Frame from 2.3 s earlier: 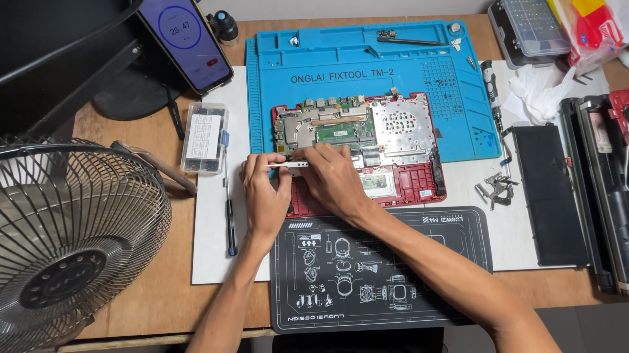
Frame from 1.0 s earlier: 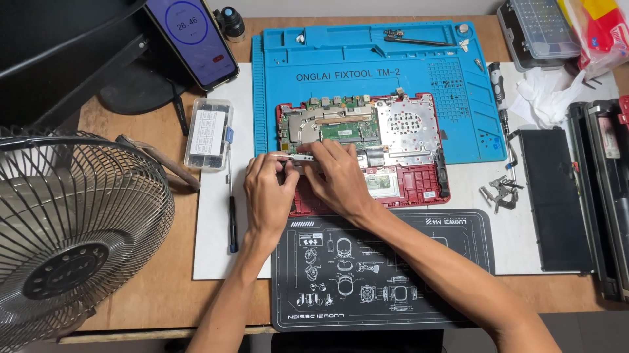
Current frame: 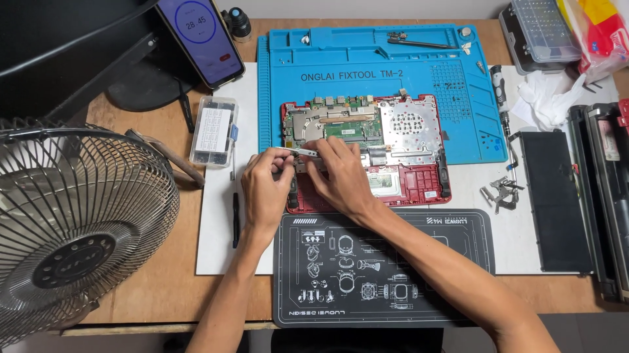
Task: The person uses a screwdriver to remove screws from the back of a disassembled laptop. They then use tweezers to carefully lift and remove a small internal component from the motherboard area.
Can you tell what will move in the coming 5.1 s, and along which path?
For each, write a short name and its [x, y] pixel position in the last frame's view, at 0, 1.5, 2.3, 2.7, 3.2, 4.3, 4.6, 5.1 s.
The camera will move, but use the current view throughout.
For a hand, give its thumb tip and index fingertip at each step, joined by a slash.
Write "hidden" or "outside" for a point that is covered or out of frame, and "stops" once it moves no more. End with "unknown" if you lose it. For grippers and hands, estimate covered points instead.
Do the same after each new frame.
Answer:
silver metal tweezers: [306, 152] [357, 186] [378, 197] [368, 191] stops
black plastic spudger: [423, 44] [423, 44] [423, 44] [423, 44] [423, 44] [424, 42] [425, 41] [416, 70]
left hand: [287, 161]/[290, 157] [348, 186]/[349, 176] [366, 176]/[367, 170] [449, 190]/[449, 182] [475, 206]/[479, 196] [405, 46]/[418, 40] [399, 45]/[412, 43] [393, 94]/[392, 95]
right hand: [307, 161]/[306, 150] [370, 193]/[369, 179] [404, 182]/[402, 173] [520, 192]/[518, 188] [539, 196]/[536, 189] [446, 47]/[433, 48] [449, 39]/[439, 43] [412, 87]/[409, 71]

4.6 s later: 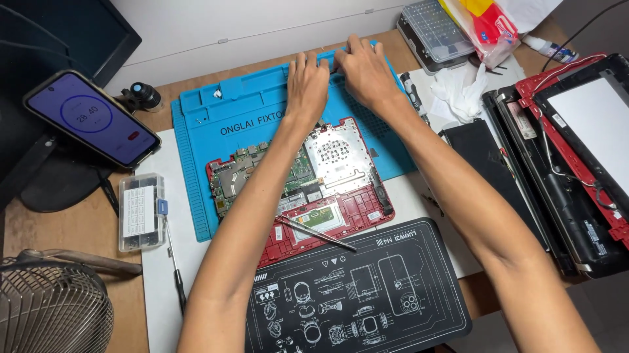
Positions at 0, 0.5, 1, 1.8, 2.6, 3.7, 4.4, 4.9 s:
black plastic spudger: [332, 69] [311, 113] [280, 202] [273, 217] [267, 220] [237, 243] [223, 250] [260, 239]
left hand: [310, 77]/[321, 73] [297, 138]/[298, 139] [244, 229]/[248, 212] [243, 231]/[247, 233] [223, 226]/[234, 229] [214, 261]/[223, 223] [233, 279]/[221, 218] [235, 280]/[222, 217]
right hand: [353, 62]/[345, 68] [312, 129]/[302, 115] [302, 189]/[294, 189] [295, 210]/[286, 212] [298, 213]/[293, 215] [240, 243]/[233, 236] [221, 251]/[218, 247] [271, 237]/[269, 229]

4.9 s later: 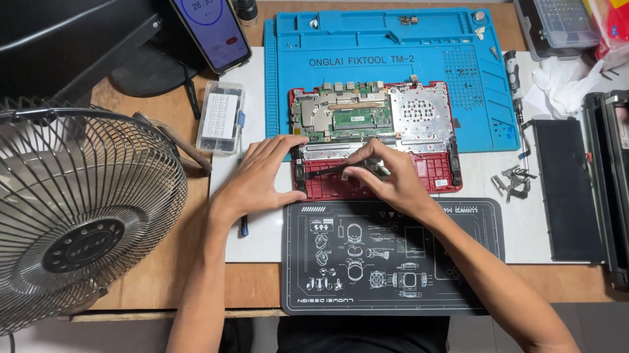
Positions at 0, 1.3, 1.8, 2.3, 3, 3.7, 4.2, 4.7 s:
left hand: [305, 201]/[308, 139] [303, 198]/[313, 143] [302, 198]/[313, 143] [296, 202]/[307, 138] [303, 201]/[308, 153] [303, 198]/[310, 150] [289, 165]/[304, 136] [290, 162]/[304, 143]
right hand: [350, 171]/[350, 162] [352, 179]/[355, 178] [353, 179]/[356, 181] [353, 179]/[355, 180] [351, 183]/[355, 183] [348, 180]/[352, 180] [341, 174]/[346, 171] [341, 178]/[344, 177]

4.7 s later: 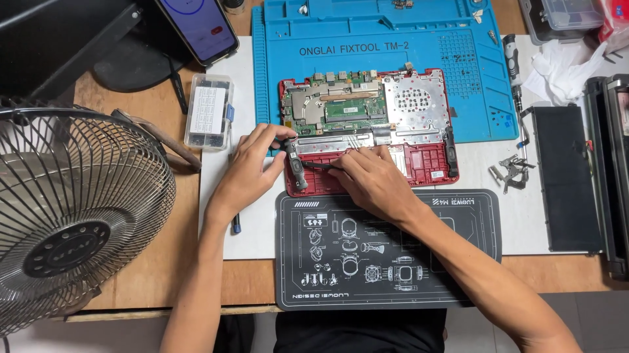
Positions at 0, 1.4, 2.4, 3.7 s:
silver metal tweezers: [353, 155] [353, 155] [353, 155] [357, 224]
black plastic spudger: [330, 166] [331, 169] [362, 150] [359, 237]
small black laptop speaker: [296, 167] [289, 145] [283, 151] hidden
left hand: [282, 156]/[296, 136] [297, 152]/[300, 128] [293, 143]/[301, 131] [308, 150]/[312, 146]
right hand: [336, 172]/[338, 170] [342, 172]/[342, 167] [374, 152]/[370, 147] [367, 233]/[376, 224]

